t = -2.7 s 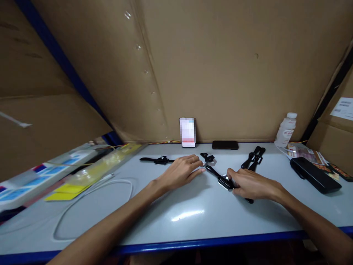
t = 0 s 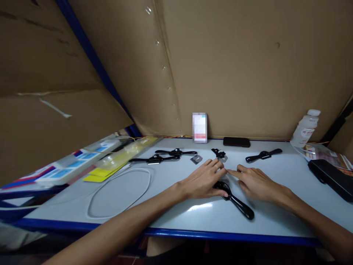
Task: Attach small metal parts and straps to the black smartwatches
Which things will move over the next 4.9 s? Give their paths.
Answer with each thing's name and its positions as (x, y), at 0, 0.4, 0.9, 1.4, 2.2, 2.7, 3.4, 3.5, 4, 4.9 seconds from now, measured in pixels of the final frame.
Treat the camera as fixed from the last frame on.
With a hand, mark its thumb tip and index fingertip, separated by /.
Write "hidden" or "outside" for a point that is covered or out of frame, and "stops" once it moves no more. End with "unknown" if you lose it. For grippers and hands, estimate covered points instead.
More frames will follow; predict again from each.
black two-handled watch-like body: (227, 193) (222, 189) (220, 188) (219, 187) (226, 186) (230, 184) stops
slotted gray metal plate: (196, 159) (197, 159) (222, 169) (224, 171) (234, 175) (229, 172) (230, 180) stops
small silver screw: hidden hidden hidden hidden hidden hidden hidden hidden (250, 170) (239, 171)
left hand: (231, 199)/(225, 179) (195, 157)/(198, 158) (213, 168)/(221, 166) (205, 191)/(205, 185) (214, 188)/(212, 187) (219, 182)/(218, 184) stops
right hand: (240, 180)/(228, 176) (237, 190)/(236, 187) (235, 185)/(235, 188) (235, 171)/(226, 173) (234, 179)/(235, 174) (231, 169)/(236, 173) (232, 175)/(234, 182) (233, 173)/(235, 180) (254, 165)/(254, 167) (242, 171)/(241, 172)

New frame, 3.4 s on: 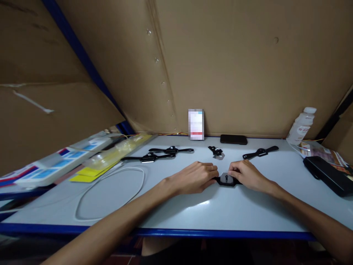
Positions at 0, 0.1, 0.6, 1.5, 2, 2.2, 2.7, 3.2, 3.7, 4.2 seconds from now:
small silver screw: hidden hidden (247, 167) (236, 168) (236, 168) (234, 166) (232, 169) (230, 173) (229, 177) hidden
right hand: (229, 173)/(231, 179) (230, 171)/(232, 177) (251, 162)/(251, 164) (239, 169)/(238, 169) (237, 168)/(240, 168) (234, 166)/(236, 167) (227, 173)/(227, 177) (227, 172)/(228, 179) (228, 173)/(232, 176) (229, 170)/(228, 173)

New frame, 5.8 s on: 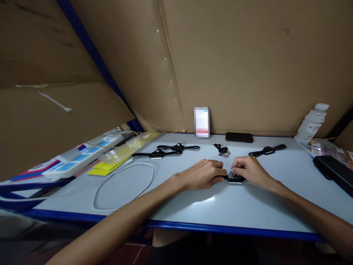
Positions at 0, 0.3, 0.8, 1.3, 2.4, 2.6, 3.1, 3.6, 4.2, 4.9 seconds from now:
small silver screw: (233, 173) (234, 170) (235, 165) hidden hidden hidden hidden hidden hidden hidden
right hand: (233, 169)/(233, 171) (231, 171)/(238, 177) (235, 165)/(244, 172) (237, 168)/(241, 178) (236, 176)/(238, 185) (240, 173)/(239, 181) (239, 174)/(238, 182) (238, 173)/(234, 180) (236, 174)/(235, 181) (232, 168)/(228, 174)

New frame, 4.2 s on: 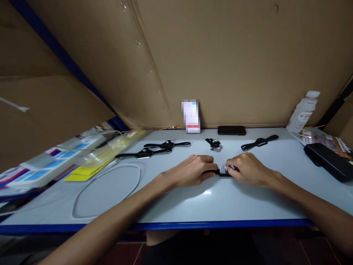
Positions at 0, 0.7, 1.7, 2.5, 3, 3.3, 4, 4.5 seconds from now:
right hand: (228, 167)/(228, 175) (224, 162)/(220, 168) (225, 167)/(228, 170) (224, 166)/(229, 169) (226, 163)/(225, 165) (225, 167)/(229, 170) (229, 161)/(226, 161) (230, 168)/(225, 172)

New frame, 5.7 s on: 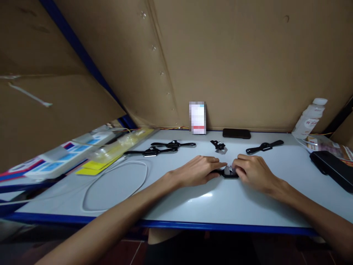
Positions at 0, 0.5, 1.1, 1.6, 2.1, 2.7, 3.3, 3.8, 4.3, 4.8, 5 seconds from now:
right hand: (239, 168)/(233, 173) (238, 169)/(232, 174) (239, 170)/(231, 174) (243, 169)/(231, 172) (243, 169)/(234, 174) (232, 169)/(229, 172) (234, 169)/(226, 170) (229, 171)/(229, 167) (237, 171)/(235, 173) (229, 149)/(224, 147) (223, 149)/(220, 149)

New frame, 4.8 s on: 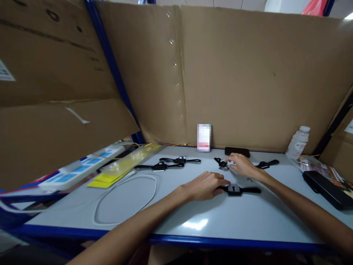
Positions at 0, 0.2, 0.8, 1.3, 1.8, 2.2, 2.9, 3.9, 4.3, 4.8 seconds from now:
small black cap piece: (223, 163) (223, 163) (226, 162) (238, 180) (236, 188) (235, 188) (234, 187) stops
small silver screw: (249, 180) (249, 180) (249, 180) (249, 180) (249, 180) (249, 180) (244, 178) (232, 186) hidden hidden
right hand: (231, 166)/(226, 165) (225, 167)/(222, 167) (226, 166)/(224, 165) (236, 178)/(239, 178) (237, 180)/(242, 186) (252, 178)/(246, 173) (241, 183)/(241, 183) (232, 184)/(233, 187) (234, 179)/(234, 184) (231, 181)/(236, 192)

